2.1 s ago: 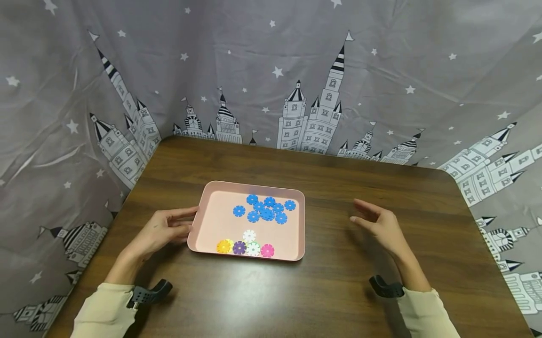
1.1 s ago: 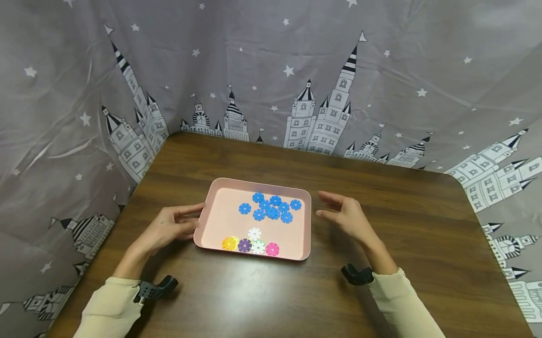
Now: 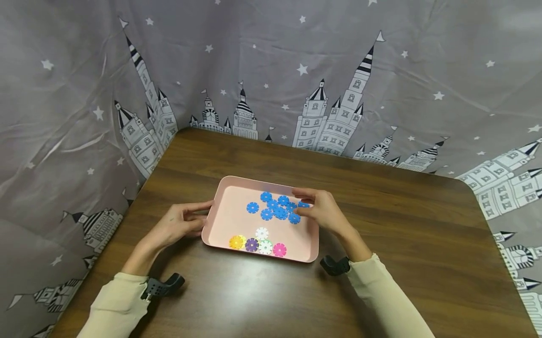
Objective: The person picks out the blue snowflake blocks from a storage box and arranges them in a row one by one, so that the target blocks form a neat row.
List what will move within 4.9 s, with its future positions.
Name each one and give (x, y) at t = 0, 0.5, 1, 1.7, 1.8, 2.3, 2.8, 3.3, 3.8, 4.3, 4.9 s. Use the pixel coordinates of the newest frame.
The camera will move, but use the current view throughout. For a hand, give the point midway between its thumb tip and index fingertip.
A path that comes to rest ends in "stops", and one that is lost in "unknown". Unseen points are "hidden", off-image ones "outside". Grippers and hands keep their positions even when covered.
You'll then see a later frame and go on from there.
blue snowflake block: (279, 211) (279, 211) (279, 211) (278, 210) (279, 210) (291, 211) (320, 213) (332, 221) (329, 224) stops
right hand: (283, 201) (272, 207) (268, 211) (266, 211) (267, 210) (279, 209) (309, 211) (322, 218) (318, 221) stops

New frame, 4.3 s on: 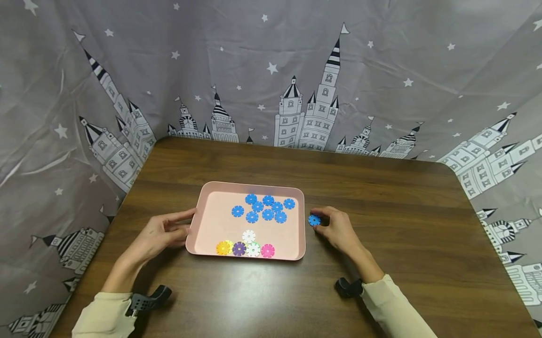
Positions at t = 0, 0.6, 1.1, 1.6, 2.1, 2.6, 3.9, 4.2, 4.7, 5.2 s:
right hand: (302, 218) (302, 219) (302, 213) (294, 207) (278, 206) (264, 209) (239, 217) (238, 218) (234, 218) (238, 217)

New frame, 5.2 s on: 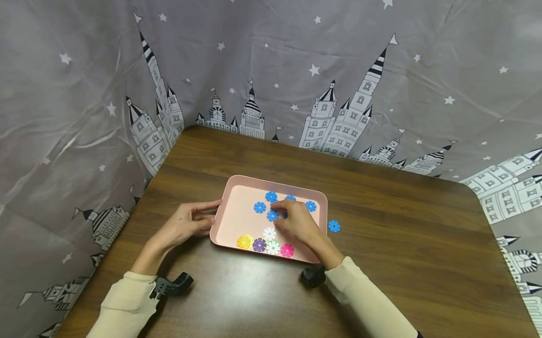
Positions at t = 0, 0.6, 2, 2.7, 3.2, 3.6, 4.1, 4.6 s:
blue snowflake block: (273, 215) (273, 215) (267, 213) (286, 214) (319, 212) (338, 215) (348, 225) (350, 226)
right hand: (263, 214) (264, 215) (255, 214) (274, 213) (308, 210) (328, 213) (338, 221) (338, 224)

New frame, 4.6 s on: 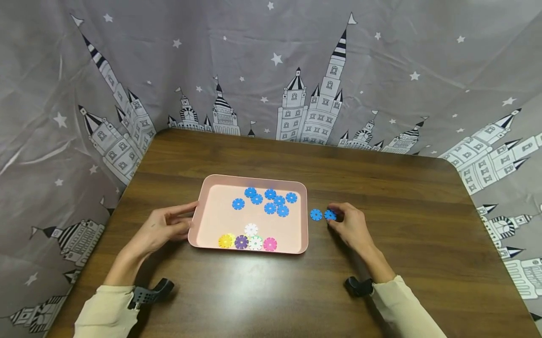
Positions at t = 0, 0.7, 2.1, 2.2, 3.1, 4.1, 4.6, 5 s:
blue snowflake block: (283, 210) (283, 210) (283, 210) (283, 210) (283, 210) (280, 211) (281, 210) (297, 203)
right hand: (318, 214) (318, 214) (289, 203) (286, 204) (270, 210) (267, 210) (270, 209) (283, 202)

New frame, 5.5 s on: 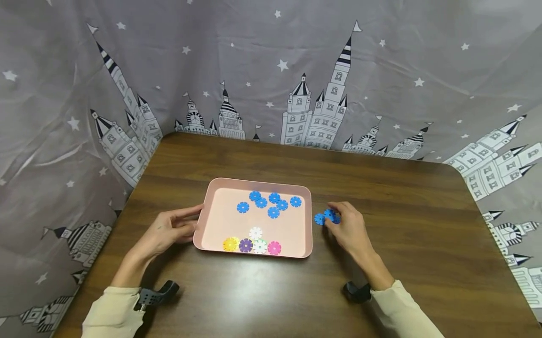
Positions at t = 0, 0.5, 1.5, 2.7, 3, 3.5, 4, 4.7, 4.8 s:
blue snowflake block: (329, 214) (346, 220) stops
right hand: (318, 212) (334, 217) (336, 220) (334, 218) (331, 213) (302, 206) (279, 205) (255, 206) (252, 206)

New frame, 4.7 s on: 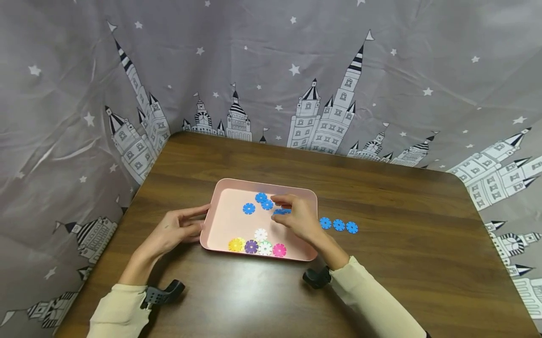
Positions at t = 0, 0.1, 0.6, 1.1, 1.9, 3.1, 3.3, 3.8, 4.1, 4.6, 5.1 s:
right hand: (262, 207) (259, 208) (250, 208) (244, 208) (243, 207) (237, 209) stops

